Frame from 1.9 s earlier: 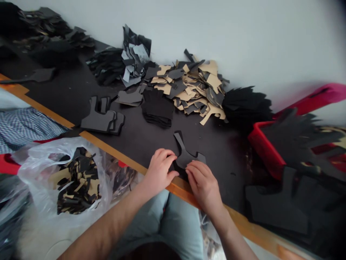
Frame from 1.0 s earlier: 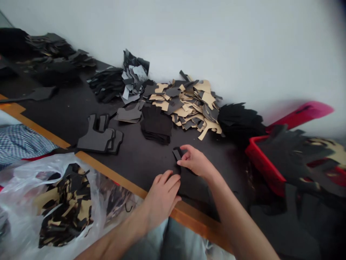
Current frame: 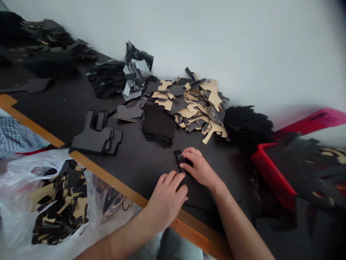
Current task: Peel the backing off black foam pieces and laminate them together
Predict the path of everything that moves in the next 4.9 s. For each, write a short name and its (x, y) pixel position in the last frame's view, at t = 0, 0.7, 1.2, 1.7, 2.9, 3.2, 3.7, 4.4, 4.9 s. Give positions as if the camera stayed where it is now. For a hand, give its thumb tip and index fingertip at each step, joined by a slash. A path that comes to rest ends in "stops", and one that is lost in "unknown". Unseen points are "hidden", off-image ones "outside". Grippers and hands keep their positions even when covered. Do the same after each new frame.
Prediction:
laminated grey and black foam piece: (195, 192) (196, 191) (195, 191) (190, 203) (97, 137) (90, 136) stops
black fabric cutout: hidden hidden hidden hidden hidden (161, 123) (170, 123) (193, 197) (195, 193)
left hand: (184, 194)/(185, 190) (186, 195)/(185, 191) (185, 196)/(185, 190) (182, 181)/(180, 181) (115, 120)/(115, 113) (158, 134)/(157, 123) (157, 135)/(163, 127) (181, 210)/(185, 197) (184, 203)/(185, 193)
right hand: (182, 164)/(180, 158) (179, 153)/(178, 153) (176, 156)/(179, 152) (185, 155)/(183, 150) (174, 192)/(171, 185) (175, 192)/(171, 187) (194, 188)/(185, 177) (219, 165)/(219, 160) (241, 117)/(248, 113)

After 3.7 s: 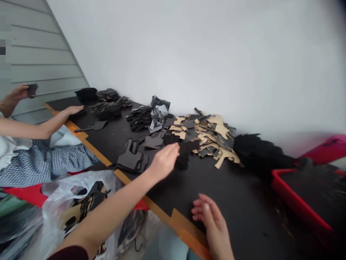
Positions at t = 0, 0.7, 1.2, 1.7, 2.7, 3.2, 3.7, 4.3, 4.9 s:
black fabric cutout: (185, 149) (211, 220) (211, 217) (211, 220) (214, 224) (213, 221) stops
dark grey foam cutout: hidden hidden hidden (321, 183) (332, 191) (227, 208) (222, 210) (240, 236) (297, 235)
tan backing paper: hidden hidden hidden hidden hidden hidden hidden (227, 228) (184, 192)
left hand: (177, 157)/(181, 152) (200, 228)/(202, 216) (201, 219)/(202, 211) (198, 218)/(203, 213) (210, 218)/(215, 212) (224, 220)/(213, 220) (220, 221)/(214, 223) (221, 225)/(221, 227) (173, 186)/(171, 184)
right hand: (209, 203)/(201, 197) (232, 187)/(232, 183) (248, 144)/(254, 140) (320, 202)/(325, 203) outside (233, 226)/(233, 215) (222, 233)/(220, 223) (251, 239)/(246, 235) outside/(332, 257)

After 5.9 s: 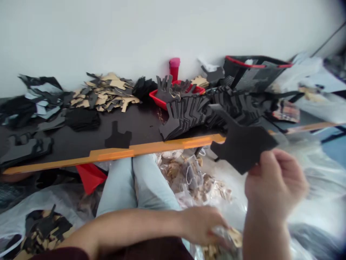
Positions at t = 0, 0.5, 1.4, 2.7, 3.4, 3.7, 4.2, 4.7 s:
dark grey foam cutout: (243, 144) (115, 145) (114, 135) (116, 137) (119, 139) (116, 139) (116, 138) (113, 138)
left hand: (221, 241)/(220, 229) (107, 149)/(104, 140) (105, 137)/(107, 133) (106, 137)/(109, 134) (109, 138)/(112, 135) (108, 141)/(105, 137) (110, 145)/(104, 136) (109, 146)/(104, 137)
right hand: (261, 152)/(262, 151) (134, 160)/(134, 146) (123, 136)/(121, 134) (124, 138)/(126, 136) (126, 141)/(127, 138) (125, 141)/(128, 138) (115, 122)/(115, 119) (120, 143)/(119, 139)

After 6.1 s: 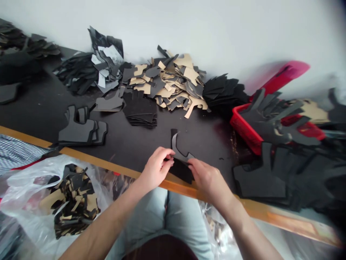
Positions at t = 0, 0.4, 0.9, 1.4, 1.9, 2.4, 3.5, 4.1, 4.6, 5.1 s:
dark grey foam cutout: (181, 156) (182, 160) (181, 160) (178, 161) (178, 161) (178, 162) (181, 162) stops
left hand: (171, 162)/(175, 156) (169, 161)/(176, 157) (169, 165)/(173, 158) (167, 166)/(170, 161) (165, 167)/(170, 162) (167, 170)/(170, 163) (175, 170)/(171, 166) stops
right hand: (192, 167)/(188, 166) (193, 178)/(190, 172) (196, 176)/(190, 172) (193, 179)/(186, 175) (192, 180)/(185, 177) (188, 182)/(184, 178) (172, 128)/(173, 130) (175, 132)/(174, 131) (174, 131)/(174, 132) (173, 132)/(172, 128)

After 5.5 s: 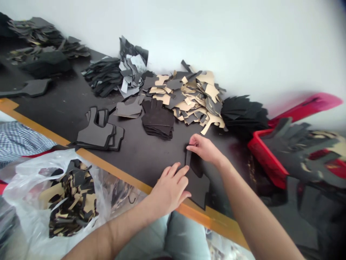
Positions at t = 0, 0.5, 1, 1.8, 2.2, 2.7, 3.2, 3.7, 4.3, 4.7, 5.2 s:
black fabric cutout: (197, 187) (200, 195) (200, 217) (98, 136) (94, 135) stops
dark grey foam cutout: (197, 185) (198, 187) (200, 209) (98, 133) (95, 132) stops
black fabric cutout: hidden hidden hidden hidden (158, 116) (156, 114) (172, 141) (192, 177) (197, 180) (193, 168) (193, 168)
dark grey foam cutout: hidden hidden hidden hidden hidden hidden (312, 162) (312, 162) (332, 152) (217, 171) (218, 179)
left hand: (188, 192)/(186, 184) (185, 177)/(186, 173) (191, 206)/(195, 199) (88, 131)/(87, 129) (148, 119)/(144, 114) (151, 118)/(146, 112) unknown
right hand: (187, 147)/(192, 145) (208, 144)/(208, 141) (197, 167)/(198, 161) (211, 190)/(207, 185) (209, 190)/(205, 185) (212, 191)/(206, 188) (230, 188)/(221, 183) (311, 197)/(307, 188) outside (248, 187)/(240, 181) (241, 190)/(234, 188)

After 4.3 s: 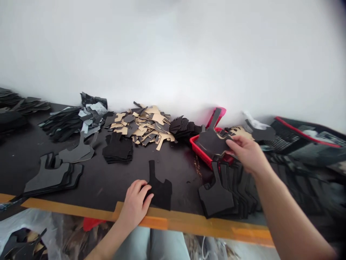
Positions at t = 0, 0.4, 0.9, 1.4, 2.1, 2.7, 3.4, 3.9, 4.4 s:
black fabric cutout: (159, 191) (155, 181) stops
dark grey foam cutout: (212, 140) (155, 173) (159, 179) (159, 184) (159, 189) (169, 195) (217, 190) outside (241, 250)
tan backing paper: hidden hidden hidden hidden (159, 198) (152, 201) (172, 225) hidden hidden
left hand: (150, 193)/(151, 188) (156, 184)/(157, 180) (158, 196)/(154, 186) (158, 193)/(157, 195) (157, 197)/(157, 202) (145, 189)/(147, 193) (162, 219)/(162, 216) unknown
right hand: (221, 143)/(223, 144) (167, 175)/(171, 175) (171, 181)/(173, 182) (162, 197)/(160, 189) (170, 195)/(168, 194) (179, 192)/(180, 191) (232, 197)/(231, 195) outside outside

